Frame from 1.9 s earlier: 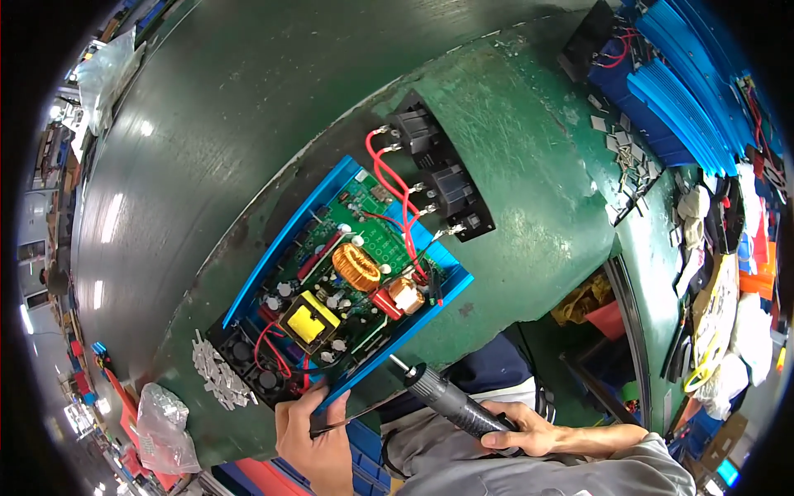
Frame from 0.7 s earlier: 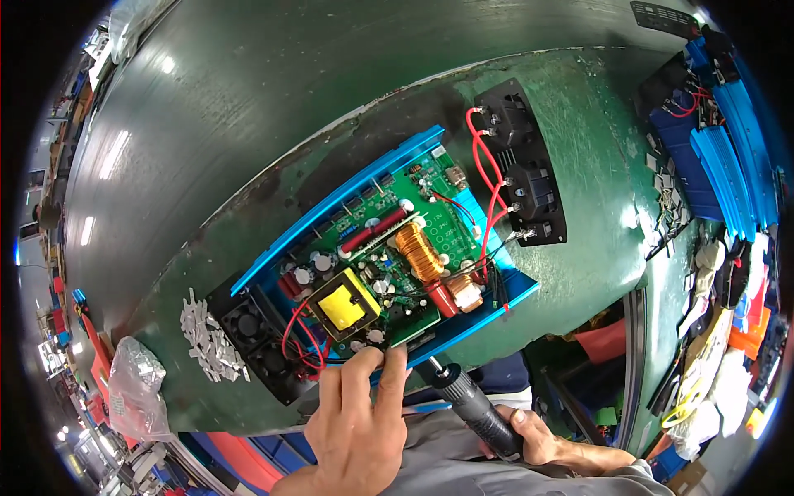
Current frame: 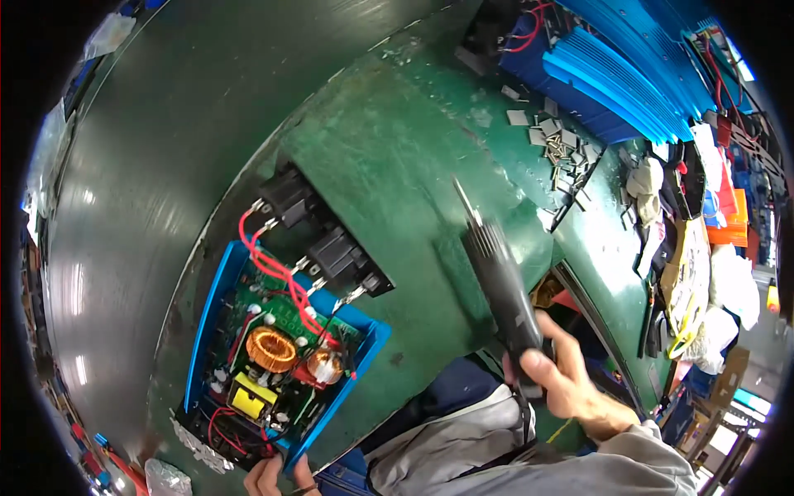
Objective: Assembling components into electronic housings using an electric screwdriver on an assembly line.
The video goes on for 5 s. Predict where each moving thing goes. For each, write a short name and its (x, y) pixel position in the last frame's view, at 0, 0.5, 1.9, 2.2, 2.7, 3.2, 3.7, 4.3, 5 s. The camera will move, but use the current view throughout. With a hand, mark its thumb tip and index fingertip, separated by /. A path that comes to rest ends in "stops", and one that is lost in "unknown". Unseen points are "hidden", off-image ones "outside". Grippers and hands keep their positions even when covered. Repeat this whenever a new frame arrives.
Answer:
blue inverter housing with circuit board: (279, 360) (286, 364) (293, 327) (289, 322) (291, 328) (275, 343) stops
black electric screwdriver: (502, 295) (497, 195) stops
metal tweezers: (305, 489) (307, 486) (310, 464) (313, 455) (315, 448) hidden hidden hidden (297, 468)
black socket end panel with red wires: (323, 232) (323, 232) (323, 232) (294, 219) (370, 247) stops
left hand: (298, 456)/(277, 459) (302, 457)/(283, 454) (308, 433)/(289, 433) (308, 429)/(289, 430) (311, 426)/(290, 426) (315, 425)/(291, 429) (228, 472)/(225, 470) (231, 476)/(225, 468) (287, 460)/(290, 439)
right hand: (526, 359)/(509, 324) (423, 340)/(409, 324) (418, 307)/(401, 291) (346, 295)/(315, 268) (307, 182)/(292, 155) (317, 217)/(240, 190) outside outside (368, 453)/(350, 441)

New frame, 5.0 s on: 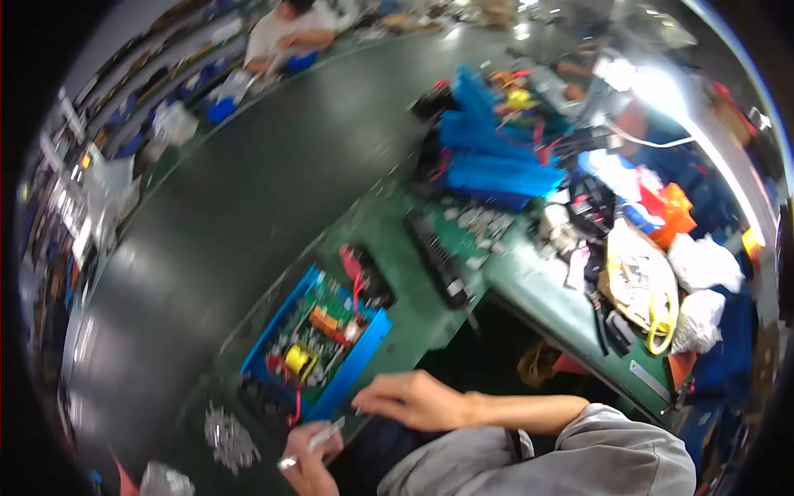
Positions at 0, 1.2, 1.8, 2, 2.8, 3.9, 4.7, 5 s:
black electric screwdriver: (435, 257) (450, 288) (397, 436) (396, 436) (396, 433) (418, 430) stops
metal tweezers: (310, 446) (285, 417) (269, 406) (270, 407) (270, 406) (299, 415) hidden hidden
small metal clamp strip: (339, 424) hidden (298, 388) (298, 389) (297, 388) (322, 392) hidden hidden
left hand: (305, 431)/(310, 425) (294, 406)/(293, 402) (284, 397)/(275, 388) (283, 398)/(275, 389) (283, 397)/(273, 390) (311, 406)/(303, 403) (301, 418)/(298, 400) (337, 413)/(328, 390)
right hand: (369, 408)/(357, 400) (470, 320)/(476, 282) (431, 461)/(417, 429) (429, 462)/(415, 431) (430, 460)/(416, 429) (440, 413)/(419, 455) (445, 456)/(433, 455) (440, 457)/(435, 454)

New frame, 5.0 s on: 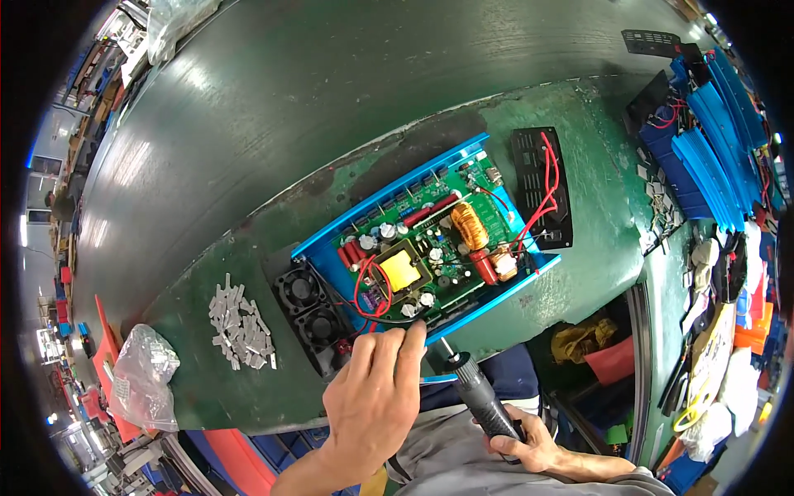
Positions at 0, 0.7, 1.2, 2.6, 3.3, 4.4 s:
blue inverter housing with circuit board: (424, 248) (444, 254) (434, 231) (450, 246) (456, 227) (456, 227)
black electric screwdriver: (485, 403) (504, 396) (540, 393) (598, 223) (622, 180) (631, 189)
left hand: (412, 359)/(418, 330) (400, 287)/(399, 277) (397, 160)/(359, 187) (384, 344)/(374, 339) (309, 368)/(303, 361) (433, 401)/(426, 383)
right hand: (490, 440)/(476, 422) (541, 402)/(498, 408) (571, 422)/(524, 398) (560, 282)/(573, 253) (629, 208)/(641, 189) (463, 404)/(451, 388)

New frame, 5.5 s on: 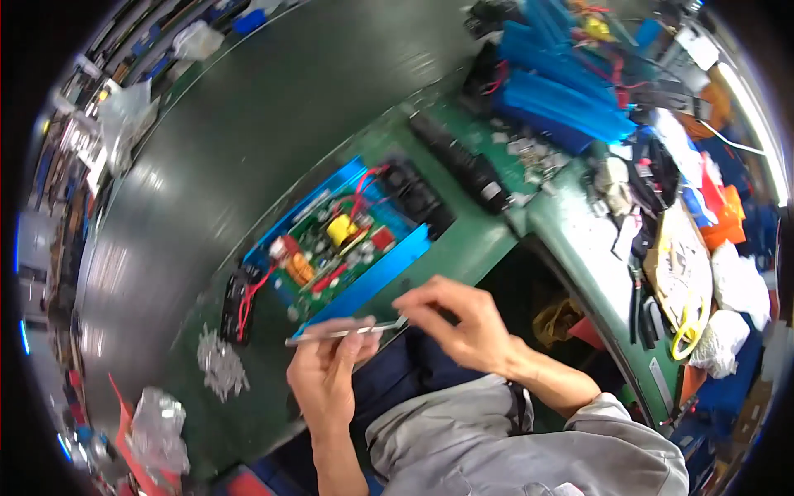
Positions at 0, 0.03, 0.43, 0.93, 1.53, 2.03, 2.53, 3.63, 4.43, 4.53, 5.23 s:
black electric screwdriver: (459, 161) (459, 161) (455, 179) (493, 290) (419, 353) (435, 350) (449, 353) (462, 344) (479, 321) (461, 334) (398, 368)
metal tweezers: (341, 332) (341, 333) (292, 318) (285, 304) (278, 291) (294, 298) (332, 315) hidden (256, 390) stops
small metal clamp strip: (402, 320) (400, 322) (344, 295) (333, 281) (328, 275) (343, 277) (360, 278) hidden hidden hidden hidden
left hand: (351, 330)/(346, 322) (348, 332)/(343, 323) (307, 315)/(301, 306) (303, 292)/(301, 286) (308, 282)/(298, 272) (317, 285)/(309, 276) (348, 296)/(342, 287) (373, 300)/(370, 274) (223, 405)/(217, 405) (221, 412)/(216, 413) (264, 317)/(261, 304)
right hand: (408, 315)/(399, 304) (405, 316)/(397, 306) (471, 219)/(484, 185) (488, 332)/(495, 311) (428, 399)/(431, 362) (465, 339)/(424, 382) (480, 344)/(440, 395) (495, 327)/(457, 367) (511, 322)/(478, 329) (488, 342)/(465, 344) (429, 377)/(412, 370)

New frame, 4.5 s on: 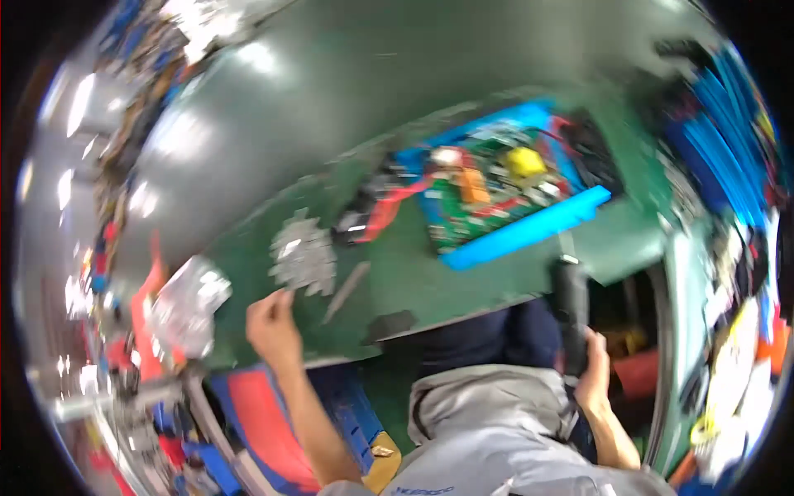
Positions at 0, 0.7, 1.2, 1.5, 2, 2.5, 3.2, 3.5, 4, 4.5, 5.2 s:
black electric screwdriver: (571, 316) (512, 322) (507, 323) (515, 345) (520, 346) (522, 350) (572, 323) (571, 322) (534, 311) (532, 309) (529, 316)
small metal clamp strip: hidden (428, 204) (464, 209) hidden hidden hidden hidden hidden hidden hidden hidden
left hand: (284, 294)/(277, 292) (421, 209)/(419, 195) (452, 206)/(454, 198) (462, 228)/(465, 222) (467, 234)/(475, 228) (469, 255)/(481, 238) (345, 257)/(341, 239) (291, 294)/(286, 285) (328, 215)/(326, 206) (478, 198)/(479, 190) (466, 200)/(473, 198)
right hand: (590, 336)/(564, 329) (542, 344)/(520, 330) (549, 327)/(502, 336) (545, 337)/(500, 366) (552, 335)/(493, 374) (558, 337)/(500, 370) (599, 329)/(560, 336) (597, 331)/(559, 325) (565, 335)/(544, 322) (560, 338)/(544, 320) (560, 339)/(541, 329)

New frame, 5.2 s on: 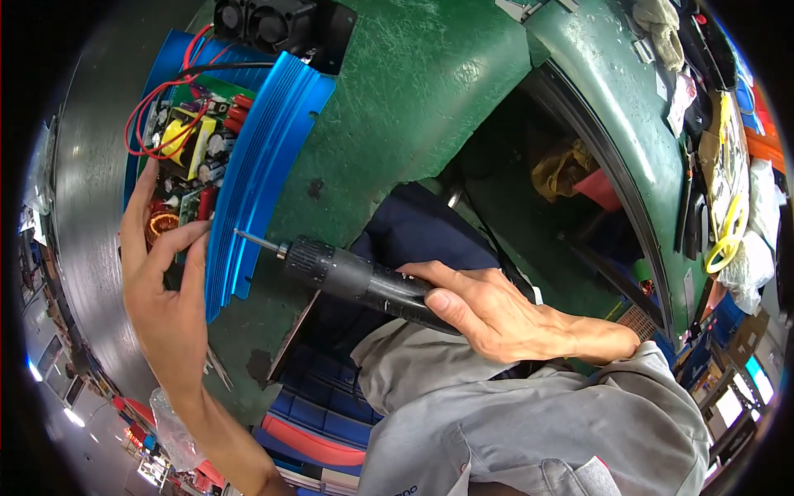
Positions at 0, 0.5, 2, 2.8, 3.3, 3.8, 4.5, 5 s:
blue inverter housing with circuit board: (221, 167) (222, 168) (207, 158) (204, 171) (208, 179) stops
black electric screwdriver: (368, 284) (368, 285) (425, 289) (419, 292) (466, 204) (423, 254) (376, 272) (380, 271)
small metal clamp strip: hidden hidden hidden hidden hidden (156, 315) (117, 294) (174, 273)
left hand: (188, 237)/(193, 225) (186, 238)/(193, 226) (257, 267)/(229, 236) (257, 270)/(233, 240) (166, 356)/(158, 351) (164, 328)/(160, 322) (120, 317)/(110, 297) (164, 285)/(158, 272)
right hand: (425, 298)/(406, 276) (426, 300)/(407, 276) (461, 257)/(421, 319) (441, 267)/(412, 321) (514, 207)/(465, 215) (465, 259)/(434, 251) (425, 283)/(407, 264) (429, 257)/(395, 282)

